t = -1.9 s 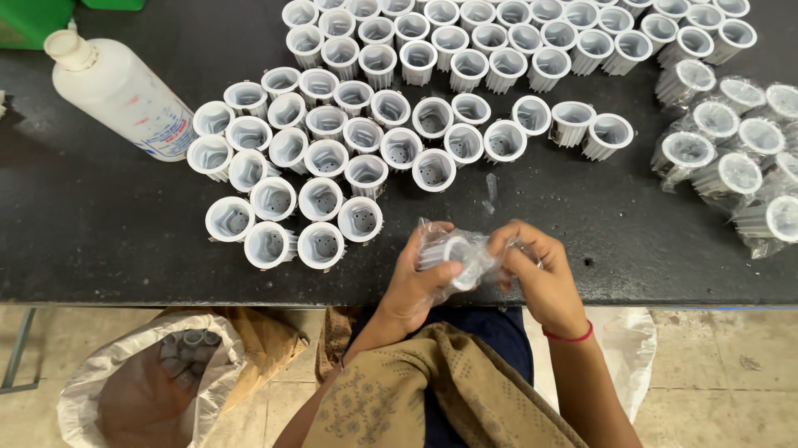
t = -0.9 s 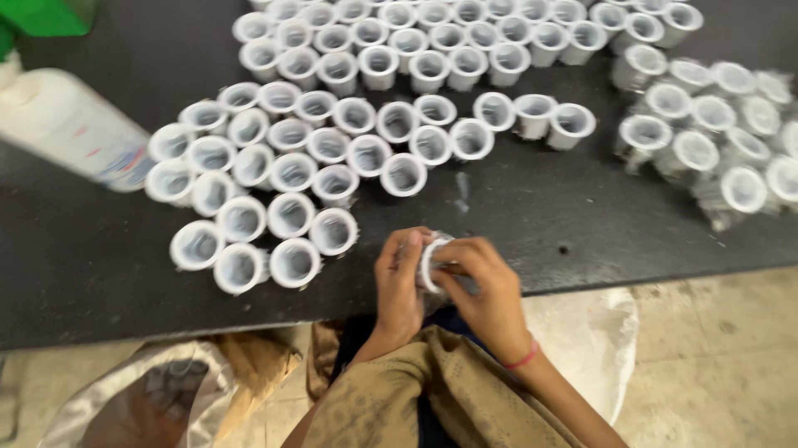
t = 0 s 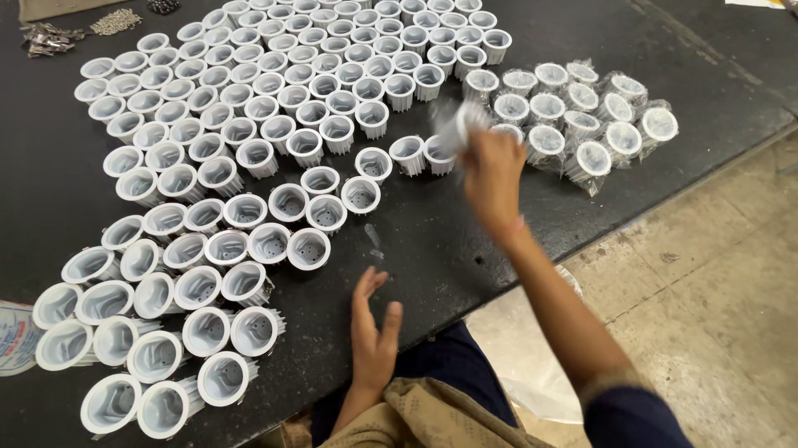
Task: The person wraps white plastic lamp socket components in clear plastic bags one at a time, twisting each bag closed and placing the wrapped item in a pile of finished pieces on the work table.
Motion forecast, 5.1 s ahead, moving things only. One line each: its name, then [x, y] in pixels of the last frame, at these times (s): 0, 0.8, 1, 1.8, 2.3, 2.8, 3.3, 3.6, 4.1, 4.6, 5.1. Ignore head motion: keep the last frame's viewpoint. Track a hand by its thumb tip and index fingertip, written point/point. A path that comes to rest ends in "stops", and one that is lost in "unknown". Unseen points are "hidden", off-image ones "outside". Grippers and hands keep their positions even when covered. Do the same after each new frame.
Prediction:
white lamp socket in clear plastic bag: [459, 127] hidden hidden hidden hidden hidden [477, 89] stops
clear plastic bag: hidden hidden hidden hidden [571, 296] [517, 262] [396, 290] [376, 287] [399, 279] [423, 299] [390, 284]
left hand: [393, 301]/[371, 267] [410, 278]/[405, 262] [441, 277]/[432, 260] [499, 259]/[487, 238] [490, 266]/[475, 243] [488, 277]/[477, 273] [367, 291]/[365, 289] [361, 292]/[354, 297] [436, 331]/[434, 323] [371, 282]/[369, 291] [341, 288]/[337, 295]
right hand: [463, 157]/[465, 133] [578, 233]/[566, 236] [547, 313]/[537, 316] [504, 311]/[513, 288] [578, 286]/[582, 283] [551, 265]/[558, 254] [437, 259]/[438, 247] [445, 249]/[447, 240] [382, 291]/[374, 250] [416, 279]/[393, 277] [422, 309]/[408, 261]

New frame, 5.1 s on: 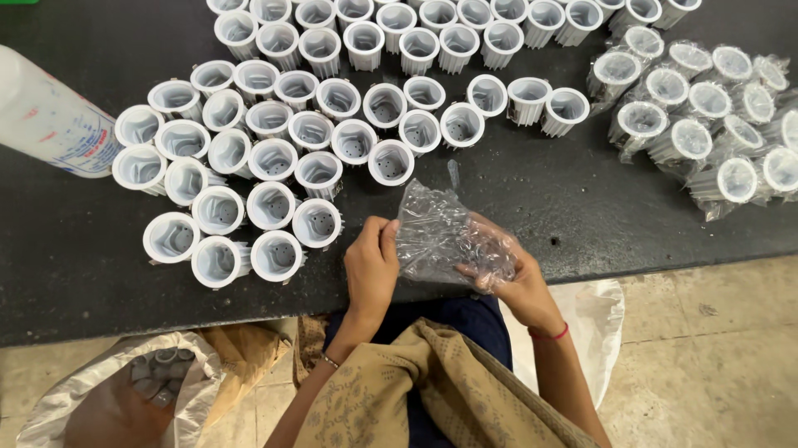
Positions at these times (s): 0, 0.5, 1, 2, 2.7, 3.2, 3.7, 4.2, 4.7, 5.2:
white plastic lamp socket: [461, 124] [461, 124] [528, 179] [420, 238] [430, 245] [427, 243] [434, 245] [422, 249] [515, 188] [735, 51]
clear plastic bag: [449, 239] [437, 233] [438, 229] [440, 239] [431, 243] [421, 241] [421, 243] [418, 243] [530, 180] [750, 39]
left hand: [395, 222]/[387, 228] [396, 241]/[401, 229] [407, 244]/[392, 219] [410, 244]/[411, 222] [430, 262]/[422, 218] [424, 270]/[418, 221] [435, 281]/[420, 239] [430, 270]/[427, 226] [438, 258]/[426, 214] [450, 250]/[449, 227]
right hand: [478, 280]/[476, 222] [501, 168]/[505, 155] [541, 187]/[538, 181] [449, 256]/[442, 247] [444, 269]/[453, 212] [461, 254]/[453, 233] [456, 246]/[456, 239] [434, 284]/[429, 262] [536, 218]/[548, 195] [741, 73]/[746, 57]

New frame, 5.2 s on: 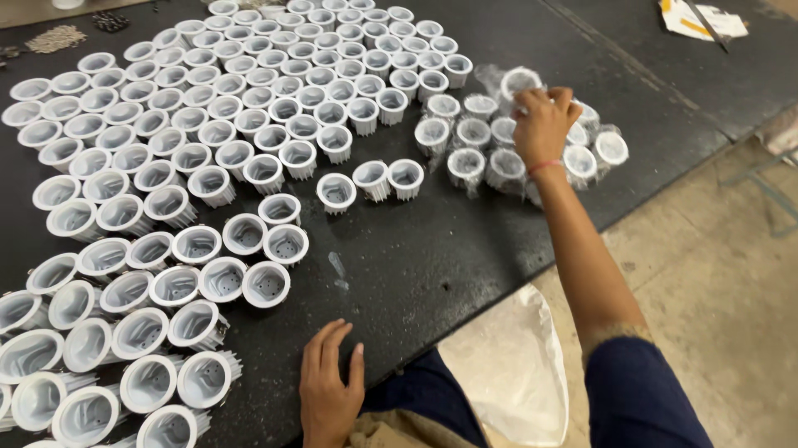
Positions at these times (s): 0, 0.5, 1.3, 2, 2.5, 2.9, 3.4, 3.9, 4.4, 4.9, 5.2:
white plastic lamp socket: [517, 88] [499, 59] [496, 73] [409, 225] [360, 343] [361, 350] [363, 354] [364, 354] [346, 332] [352, 321] [433, 164]
clear plastic bag: [509, 87] [493, 62] [492, 76] [403, 223] [360, 343] [361, 350] [363, 354] [364, 354] [346, 332] [352, 321] [433, 164]
left hand: [357, 348]/[347, 327] [371, 315]/[365, 304] [376, 323]/[372, 314] [383, 327]/[373, 296] [365, 341]/[354, 319] [367, 336]/[361, 336] [359, 363]/[376, 322] [346, 357]/[343, 331] [333, 360]/[336, 346] [330, 354]/[301, 327] [349, 336]/[327, 313]
right hand: [518, 110]/[514, 99] [507, 54]/[497, 51] [491, 74]/[495, 65] [424, 213]/[428, 204] [386, 348]/[378, 339] [387, 359]/[377, 354] [391, 362]/[380, 357] [389, 365]/[384, 356] [359, 372]/[346, 344] [372, 334]/[356, 324] [447, 167]/[444, 152]

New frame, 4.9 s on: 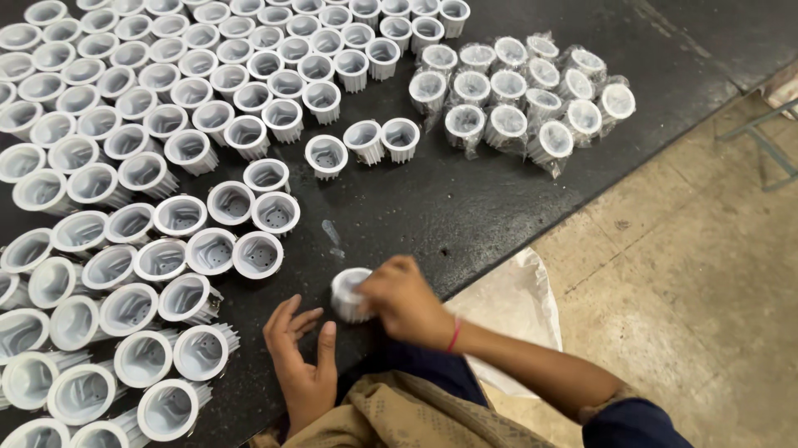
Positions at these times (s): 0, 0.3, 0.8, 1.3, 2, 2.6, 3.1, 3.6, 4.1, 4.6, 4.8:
white plastic lamp socket: [353, 294] [434, 123] outside hidden hidden hidden hidden hidden [477, 49] stops
clear plastic bag: [353, 294] [434, 123] outside hidden hidden hidden hidden hidden [475, 50] stops
clear plastic bag: hidden hidden hidden hidden hidden hidden [565, 308] [398, 314] [390, 337] [345, 331] [287, 328]
left hand: [331, 326]/[299, 300] [350, 307]/[326, 285] [362, 280]/[347, 268] [365, 286]/[353, 278] [394, 284]/[388, 279] [395, 286]/[389, 277] [481, 305]/[467, 285] [322, 297]/[342, 305] [303, 299]/[329, 290] [296, 301]/[314, 298] [337, 306]/[340, 292]
right hand: [373, 305]/[357, 295] [449, 125]/[446, 109] outside [584, 101]/[572, 107] [503, 330]/[499, 321] [514, 326]/[514, 318] [599, 307]/[603, 299] [463, 292]/[468, 282] [356, 307]/[333, 292] [357, 335]/[331, 302] [353, 351]/[316, 331]

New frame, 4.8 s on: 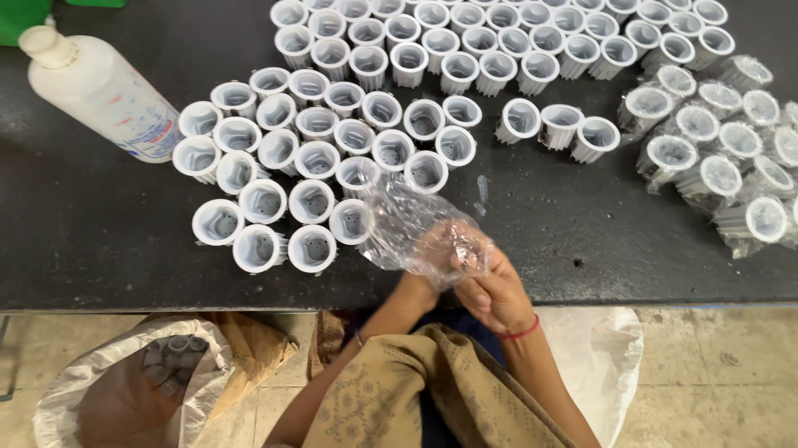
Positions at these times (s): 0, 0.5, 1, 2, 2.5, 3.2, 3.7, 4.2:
white plastic lamp socket: [595, 138] [595, 138] [595, 138] [595, 138] [595, 138] [520, 277] [492, 263] [487, 261]
clear plastic bag: [421, 231] [492, 242] [493, 249] [470, 242] [456, 236] [460, 228] [463, 243] [478, 253]
left hand: [459, 241]/[464, 232] [498, 283]/[495, 273] [441, 228]/[433, 225] [432, 242]/[433, 222] [485, 255]/[484, 244] [510, 245]/[507, 237] [534, 282]/[536, 272] [446, 236]/[424, 207]
right hand: [478, 275]/[459, 242] [461, 248]/[468, 208] [466, 290]/[471, 235] [486, 298]/[511, 226] [576, 188]/[574, 167] [543, 284]/[533, 276] [515, 290]/[507, 277] [502, 279]/[494, 261]

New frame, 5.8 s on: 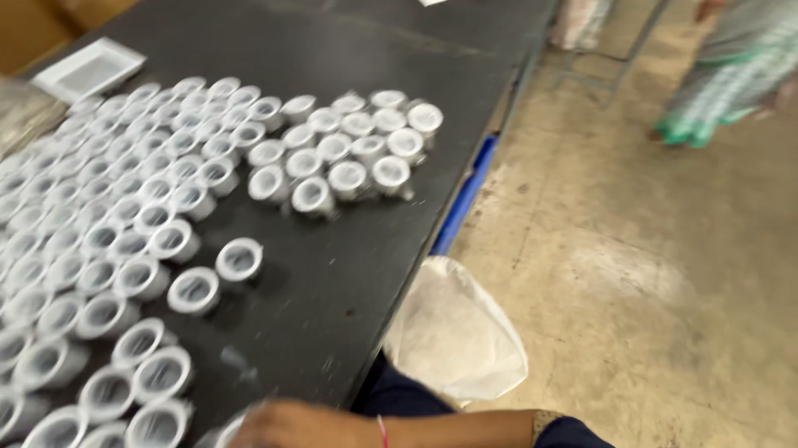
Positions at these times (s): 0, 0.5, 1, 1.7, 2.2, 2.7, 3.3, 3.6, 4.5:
white plastic lamp socket: [229, 434] [238, 428] [246, 423] [361, 199] [378, 185] stops
clear plastic bag: [227, 434] [234, 429] [240, 424] [360, 202] [379, 187] stops
right hand: [270, 442]/[255, 430] [282, 410]/[267, 392] [284, 435]/[266, 410] [367, 222]/[356, 219] [417, 237]/[413, 232] [450, 324]/[454, 324] [433, 344]/[431, 344] [440, 301]/[437, 299] [300, 322]/[303, 306]

